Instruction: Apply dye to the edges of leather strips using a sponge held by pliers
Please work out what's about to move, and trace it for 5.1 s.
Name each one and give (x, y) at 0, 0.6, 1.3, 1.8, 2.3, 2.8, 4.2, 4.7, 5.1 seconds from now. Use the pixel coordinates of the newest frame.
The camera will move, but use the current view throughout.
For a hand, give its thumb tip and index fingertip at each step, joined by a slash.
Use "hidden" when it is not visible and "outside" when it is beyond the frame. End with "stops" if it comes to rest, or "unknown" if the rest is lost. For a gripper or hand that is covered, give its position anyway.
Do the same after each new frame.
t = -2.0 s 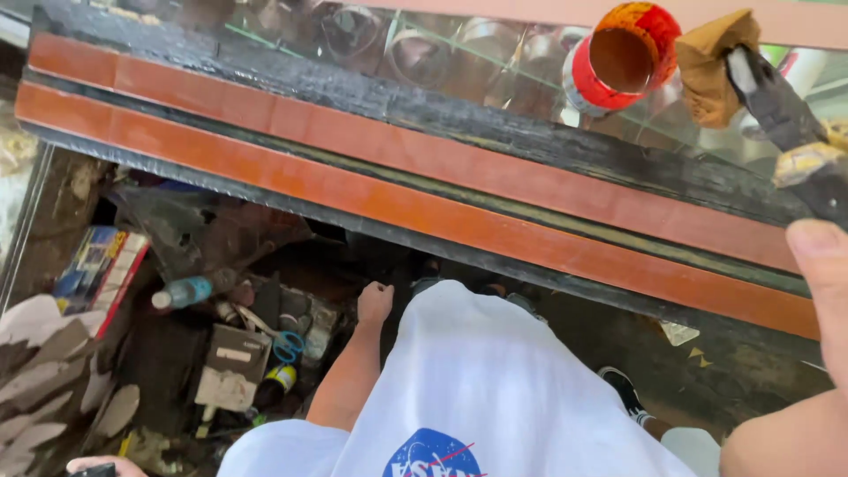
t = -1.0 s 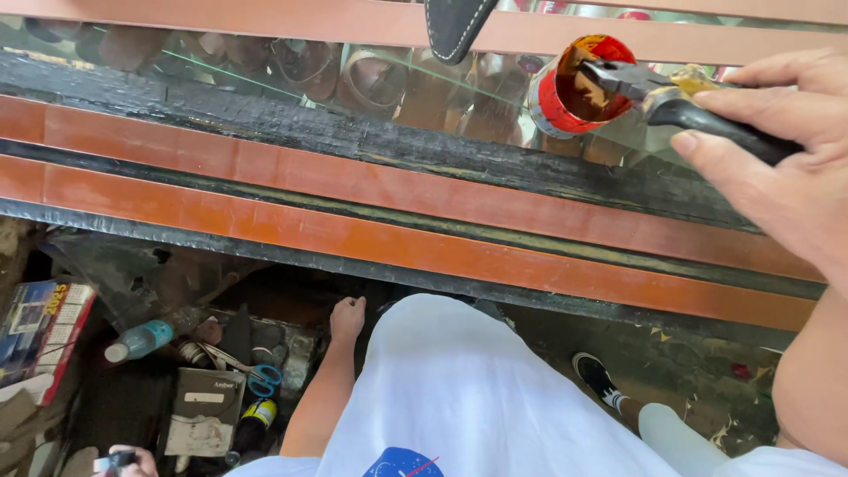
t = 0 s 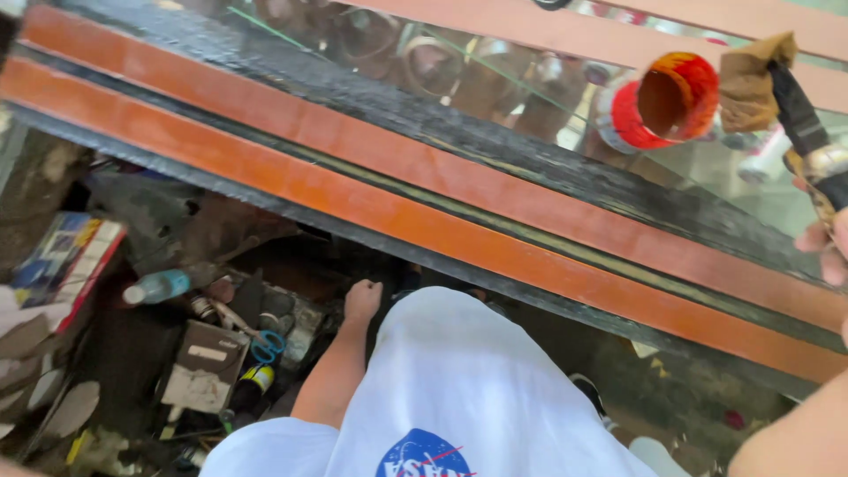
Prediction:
black-handled pliers with sponge: (811, 143) (785, 178) (790, 175) (787, 175) (769, 220) (400, 148) (14, 65) (167, 118) (331, 177)
left hand: (378, 285)/(376, 297) (385, 275)/(381, 285) (383, 276)/(378, 287) (378, 285)/(377, 294) (377, 289)/(375, 302) (373, 332)/(378, 340) (315, 334)/(321, 342) (316, 325)/(317, 336) (320, 314)/(317, 325)
right hand: (844, 284)/(833, 253) (816, 231)/(791, 200) (812, 229)/(788, 203) (794, 245)/(777, 232) (820, 218)/(752, 222) (445, 222)/(432, 189) (32, 108)/(66, 83) (180, 175)/(206, 142) (329, 236)/(349, 201)

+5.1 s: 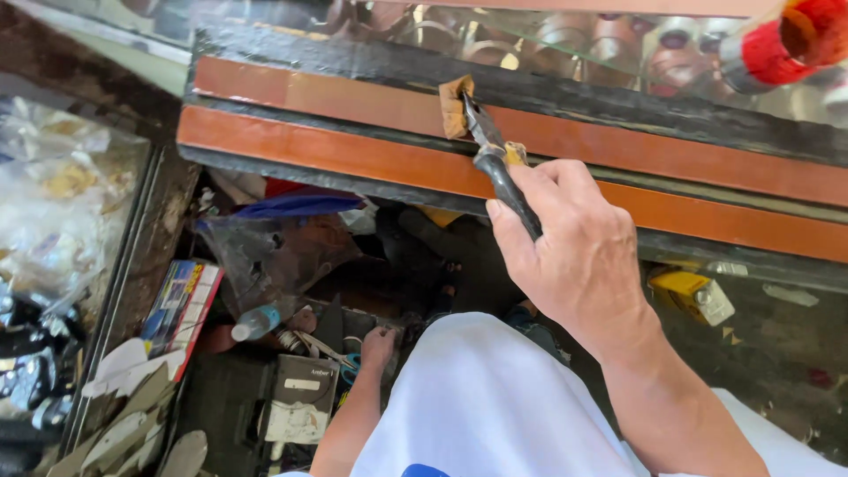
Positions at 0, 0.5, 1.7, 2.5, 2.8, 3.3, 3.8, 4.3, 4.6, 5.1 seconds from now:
black-handled pliers with sponge: (493, 151) (691, 199) outside outside outside outside outside outside outside (412, 157)
left hand: (394, 328)/(393, 340) (405, 318)/(401, 326) (483, 306)/(473, 313) (507, 310)/(496, 316) (504, 307)/(493, 313) (460, 304)/(455, 311) (401, 329)/(400, 338) (429, 320)/(430, 330) (429, 325)/(429, 335) (419, 337)/(421, 347)
right hand: (499, 207)/(507, 173) (692, 254)/(702, 221) outside outside unknown

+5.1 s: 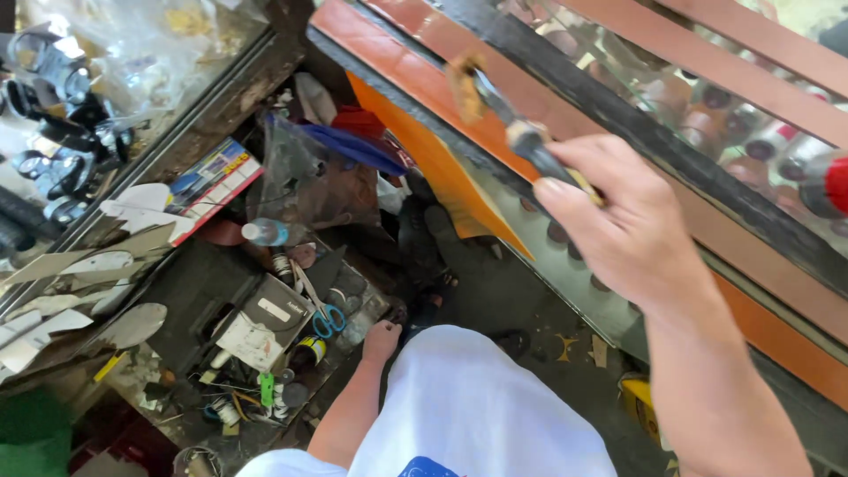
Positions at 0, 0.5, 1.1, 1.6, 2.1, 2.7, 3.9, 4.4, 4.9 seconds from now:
black-handled pliers with sponge: (519, 133) (337, 22) (457, 109) (357, 36) (356, 35) (379, 55) (597, 231) (731, 327) (378, 71)
left hand: (399, 326)/(396, 337) (377, 336)/(376, 346) (378, 326)/(377, 334) (372, 335)/(371, 347) (373, 327)/(372, 338) (372, 330)/(370, 341) (387, 311)/(379, 321) (413, 314)/(406, 318) (388, 319)/(383, 329)
right hand: (554, 186)/(535, 156) (356, 59)/(363, 42) (477, 163)/(478, 139) (370, 60)/(380, 51) (366, 62)/(377, 61) (382, 88)/(395, 72) (594, 282)/(607, 251) (723, 381)/(735, 349) (386, 115)/(404, 114)

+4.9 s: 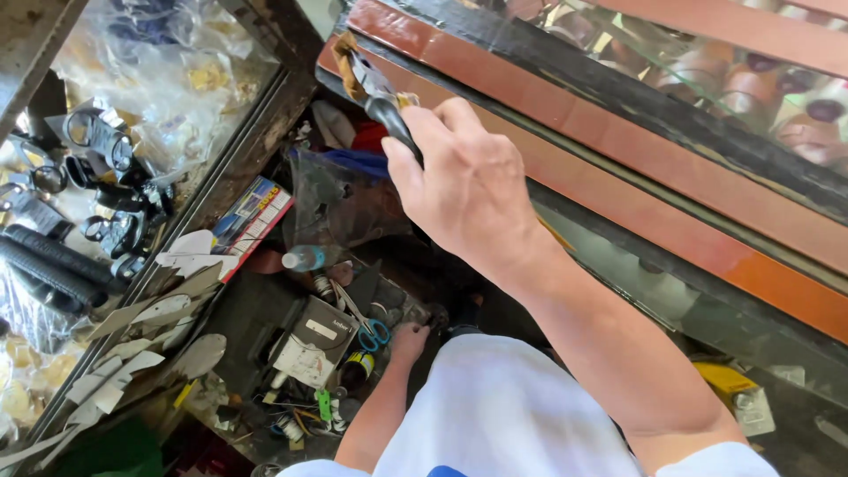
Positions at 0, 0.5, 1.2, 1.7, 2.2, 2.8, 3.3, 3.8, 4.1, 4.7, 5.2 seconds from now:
black-handled pliers with sponge: (380, 101) (396, 99) (620, 234) (806, 349) outside outside outside outside outside outside outside
left hand: (429, 325)/(425, 335) (426, 324)/(422, 333) (437, 318)/(430, 324) (465, 325)/(457, 330) (493, 331)/(481, 333) (533, 339)/(519, 340) (553, 343)/(537, 343) (543, 336)/(530, 339) (523, 325)/(509, 325) (515, 324)/(500, 323) (549, 333)/(533, 333)
right hand: (394, 143)/(412, 137) (400, 144)/(422, 137) (617, 287)/(632, 246) (801, 407)/(820, 371) outside outside outside outside outside outside outside

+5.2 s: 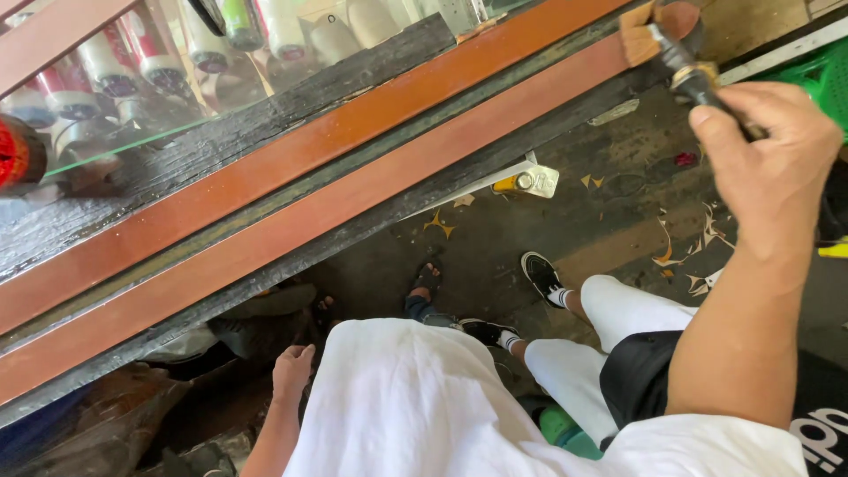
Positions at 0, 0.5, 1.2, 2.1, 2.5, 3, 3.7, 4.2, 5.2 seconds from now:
black-handled pliers with sponge: (689, 74) (563, 90) (16, 328) (491, 105) (620, 41) outside (397, 225) (409, 219) (430, 206)
left hand: (312, 345)/(312, 354) (311, 352)/(313, 359) (262, 408)/(266, 414) (301, 365)/(303, 373) (312, 358)/(312, 365) (315, 356)/(316, 364) (286, 358)/(287, 365) (272, 347)/(273, 352) (285, 349)/(286, 354)
right hand: (704, 107)/(708, 94) (597, 137)/(606, 113) (59, 356)/(41, 321) (506, 135)/(512, 107) (631, 73)/(638, 45) (744, 14)/outside (419, 274)/(419, 243) (415, 276)/(391, 250) (442, 262)/(418, 244)

